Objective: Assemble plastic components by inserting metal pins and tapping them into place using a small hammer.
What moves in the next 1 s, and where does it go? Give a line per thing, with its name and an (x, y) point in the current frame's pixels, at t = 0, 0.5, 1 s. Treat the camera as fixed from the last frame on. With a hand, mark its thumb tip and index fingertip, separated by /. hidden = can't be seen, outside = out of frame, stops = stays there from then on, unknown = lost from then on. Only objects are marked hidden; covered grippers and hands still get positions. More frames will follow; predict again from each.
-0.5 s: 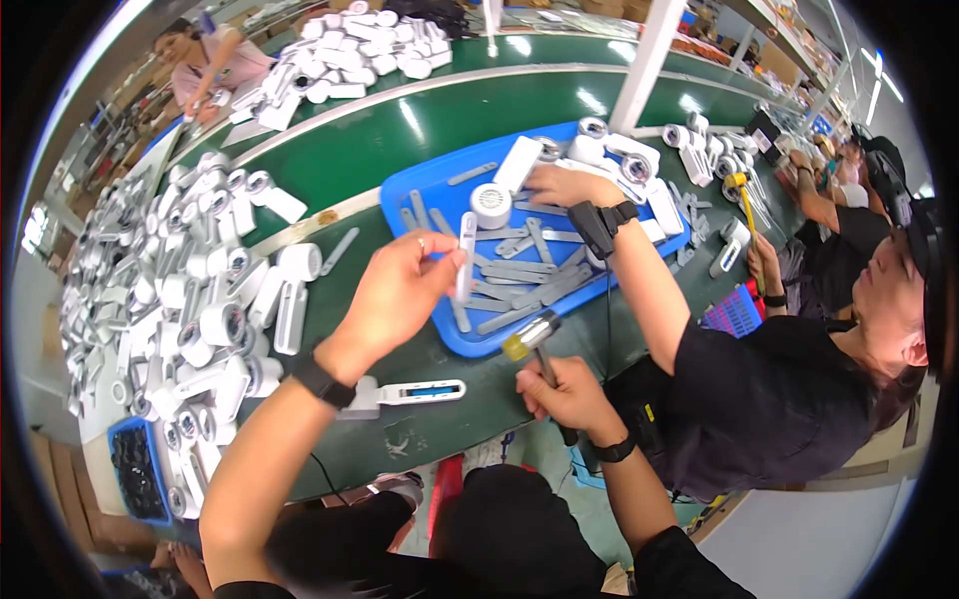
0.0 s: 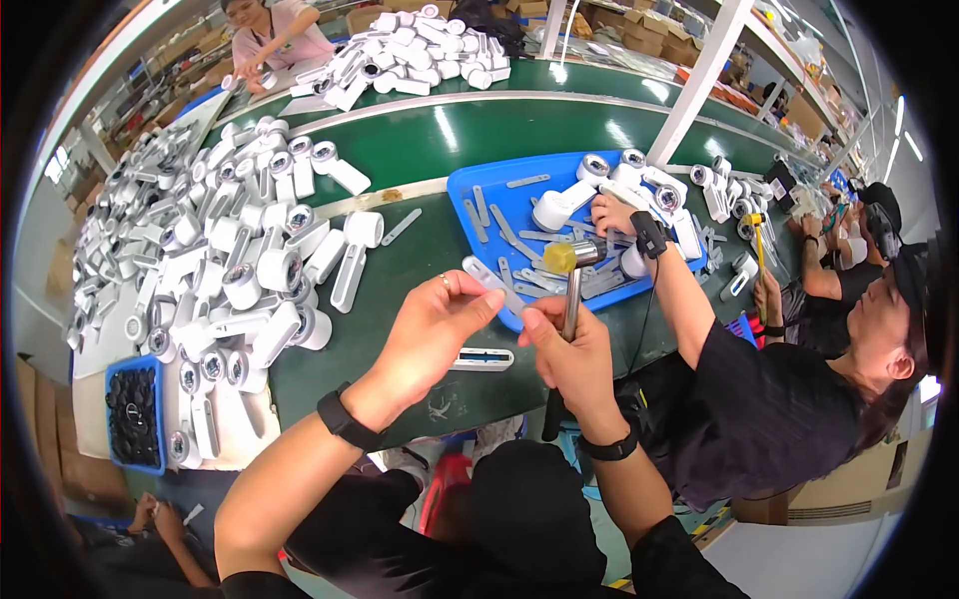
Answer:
small hammer with yellow tip: (571, 304) (531, 332) (516, 338)
gray plastic cover strip: (494, 286) (483, 354) (472, 360)
left hand: (495, 298)/(494, 299) (446, 375)/(437, 328) (450, 374)/(442, 345)
right hand: (527, 315)/(524, 312) (513, 356)/(504, 346) (504, 361)/(494, 355)

